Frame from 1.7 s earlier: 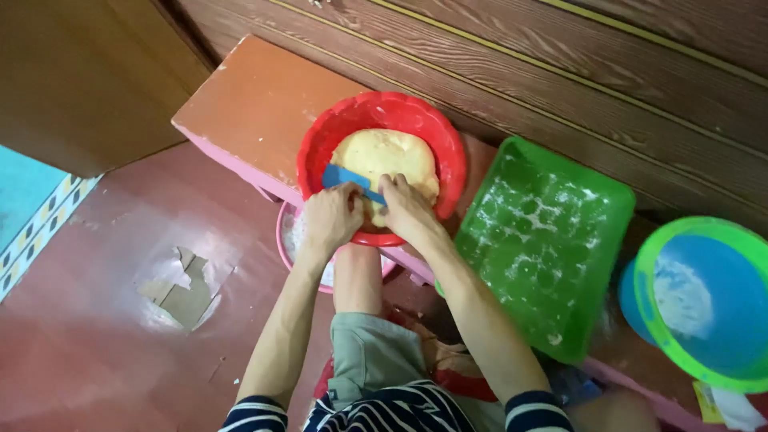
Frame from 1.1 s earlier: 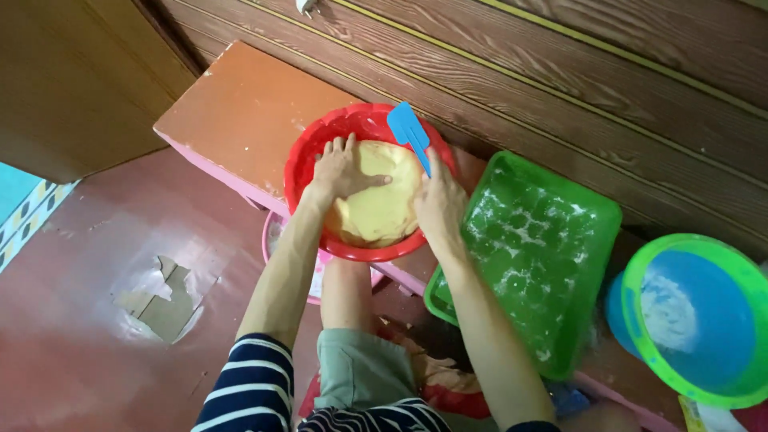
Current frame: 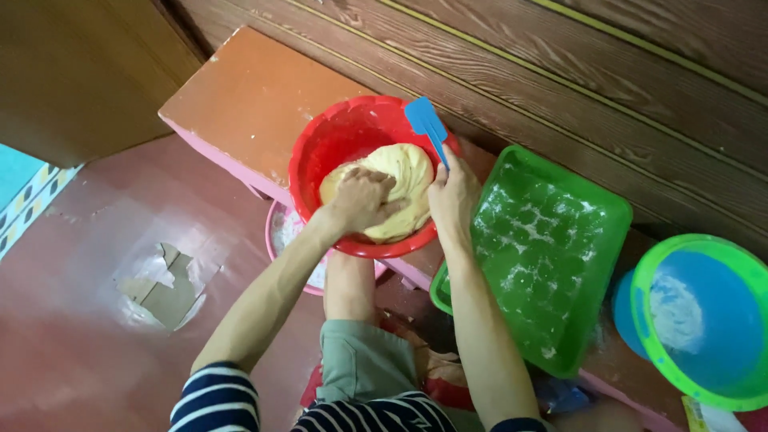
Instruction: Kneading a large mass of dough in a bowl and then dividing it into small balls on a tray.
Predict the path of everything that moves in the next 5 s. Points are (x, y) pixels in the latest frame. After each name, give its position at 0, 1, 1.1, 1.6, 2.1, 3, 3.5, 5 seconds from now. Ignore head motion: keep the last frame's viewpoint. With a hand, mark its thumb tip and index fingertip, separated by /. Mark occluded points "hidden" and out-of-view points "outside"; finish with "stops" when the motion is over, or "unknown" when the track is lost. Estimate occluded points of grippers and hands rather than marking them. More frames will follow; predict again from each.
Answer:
red plastic bowl: (374, 176) (369, 174) (369, 172) (372, 172) (375, 175) (380, 164) (373, 170) (377, 194)
large dough mass: (380, 192) (374, 199) (375, 198) (373, 193) (379, 199) (393, 197) (392, 194) (396, 221)
blue spatula: (430, 128) (453, 126) (452, 124) (428, 129) (427, 139) (426, 130) (416, 136) (486, 139)
left hand: (402, 205)/(392, 185) (376, 238)/(395, 217) (391, 246)/(392, 225) (420, 227)/(404, 204) (388, 185)/(351, 166) (398, 230)/(399, 153) (392, 206)/(381, 172) (428, 218)/(428, 188)
right hand: (442, 165)/(443, 144) (447, 176)/(451, 165) (452, 173)/(452, 164) (439, 174)/(439, 166) (436, 172)/(438, 166) (436, 171)/(438, 160) (431, 175)/(432, 165) (452, 183)/(469, 182)

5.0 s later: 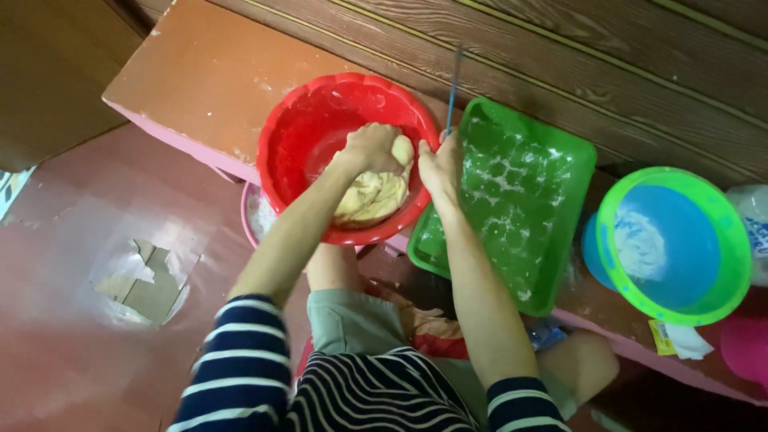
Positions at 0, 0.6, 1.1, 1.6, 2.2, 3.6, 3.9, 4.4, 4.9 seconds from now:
large dough mass: (371, 184) (337, 175) (360, 170) (366, 173) (365, 159) (371, 175) (375, 180) (369, 178) (373, 172)
blue spatula: (454, 90) (452, 81) (454, 84) (453, 78) (462, 90) (441, 80) (440, 81) (436, 87) (438, 91)
left hand: (402, 177)/(399, 146) (307, 198)/(306, 187) (393, 195)/(390, 181) (395, 154)/(351, 144) (360, 133)/(343, 114) (397, 179)/(393, 143) (420, 155)/(389, 138) (388, 148)/(366, 128) (384, 184)/(376, 143)
right hand: (424, 139)/(440, 136) (425, 133)/(440, 130) (427, 138)/(442, 134) (428, 138)/(445, 122) (430, 149)/(449, 131) (424, 145)/(439, 125) (419, 148)/(436, 126) (425, 156)/(439, 133) (421, 156)/(437, 138)

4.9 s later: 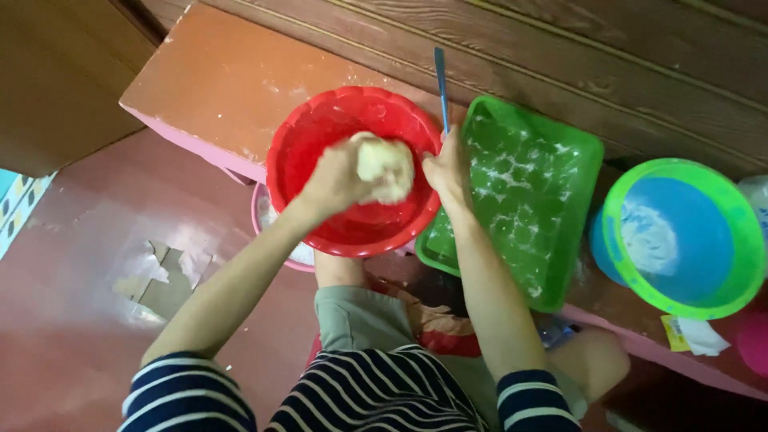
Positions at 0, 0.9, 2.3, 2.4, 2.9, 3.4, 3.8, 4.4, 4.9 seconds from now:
large dough mass: (378, 169) (379, 182) (383, 200) (382, 200) (376, 192) (372, 196) (384, 194) (389, 189) (375, 180)
left hand: (389, 181)/(380, 140) (396, 160)/(357, 142) (396, 224)/(393, 154) (401, 221)/(392, 168) (377, 196)/(370, 166) (364, 211)/(383, 148) (395, 209)/(392, 150) (407, 194)/(406, 153) (376, 235)/(416, 194)

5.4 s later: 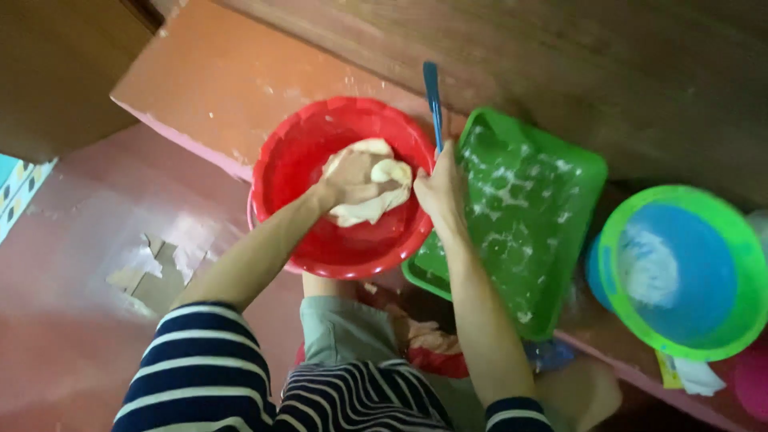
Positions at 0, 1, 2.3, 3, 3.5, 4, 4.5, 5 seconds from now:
red plastic bowl: (344, 187) (351, 189) (357, 175) (354, 177) (362, 182) (355, 179) (356, 176) (359, 174)
large dough mass: (368, 181) (360, 185) (356, 192) (380, 179) (379, 192) (379, 178) stops
blue spatula: (433, 103) (437, 101) (433, 99) (441, 105) (425, 95) (422, 100) (444, 98) (397, 162)
left hand: (405, 185)/(397, 170) (404, 197)/(403, 180) (372, 199)/(350, 158) (413, 150)/(410, 150) (388, 249)/(410, 192) (364, 209)/(397, 164) (368, 241)/(367, 177) (357, 204)/(365, 179)
right hand: (423, 170)/(438, 146) (422, 165)/(435, 148) (423, 170)/(446, 136) (434, 166)/(447, 150) (430, 160)/(445, 136) (429, 162)/(449, 135) (443, 154)/(455, 154) (407, 211)/(413, 187)

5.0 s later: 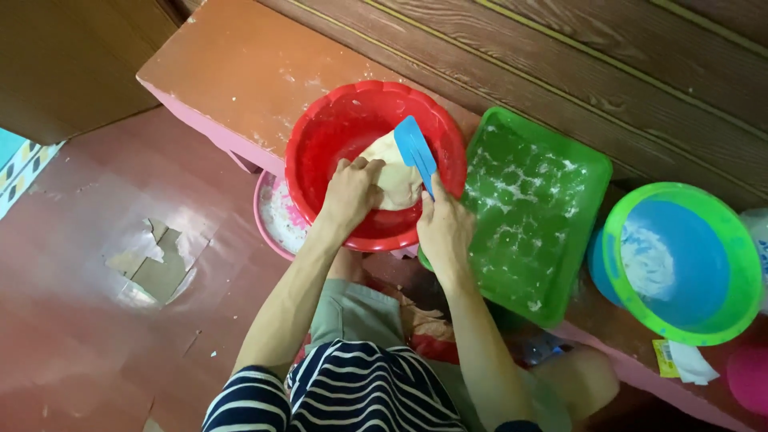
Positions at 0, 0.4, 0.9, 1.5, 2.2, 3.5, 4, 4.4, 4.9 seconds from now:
blue spatula: (416, 150) (422, 143) (419, 192) (407, 179) (398, 174) (385, 180) (378, 188) (374, 183) (365, 179)
left hand: (372, 192)/(382, 167) (377, 198)/(389, 167) (375, 179)/(379, 164) (379, 177)/(377, 162) (378, 174)/(377, 163) (365, 156)/(365, 150) (362, 154)/(362, 148) (364, 150)/(365, 143) (353, 148)/(354, 139)
right hand: (424, 197)/(430, 175) (427, 189)/(435, 168) (420, 235)/(431, 212) (420, 218)/(417, 191) (406, 221)/(406, 186) (396, 226)/(393, 194) (387, 230)/(386, 194) (388, 222)/(382, 192) (373, 209)/(367, 184)

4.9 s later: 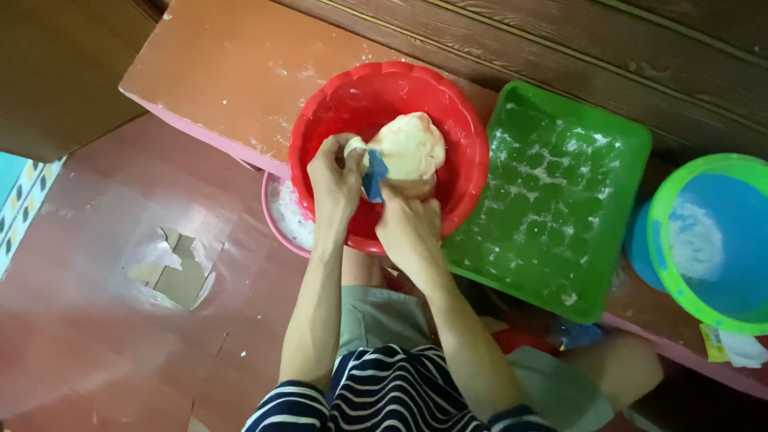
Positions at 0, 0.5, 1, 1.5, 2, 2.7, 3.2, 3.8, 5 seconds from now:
blue spatula: (376, 179) (379, 147) (372, 165) stops
small dough piece: (354, 148) (341, 141) (488, 187) (556, 223) (560, 224) (524, 221) (515, 226) (499, 270) (496, 255)
left hand: (360, 148)/(360, 139) (329, 133)/(335, 125) (469, 207)/(478, 178) (469, 245)/(491, 197) (524, 246)/(533, 228) (531, 228)/(532, 230) (531, 217)/(524, 231) (525, 268)/(495, 278) (520, 244)/(496, 268)
right hand: (387, 214)/(378, 186) (406, 172)/(392, 159) (474, 179)/(471, 154) (577, 220)/(553, 201) (561, 225)/(563, 210) (579, 243)/(565, 215) (564, 241)/(557, 229) (543, 284)/(539, 271) (536, 267)/(532, 261)

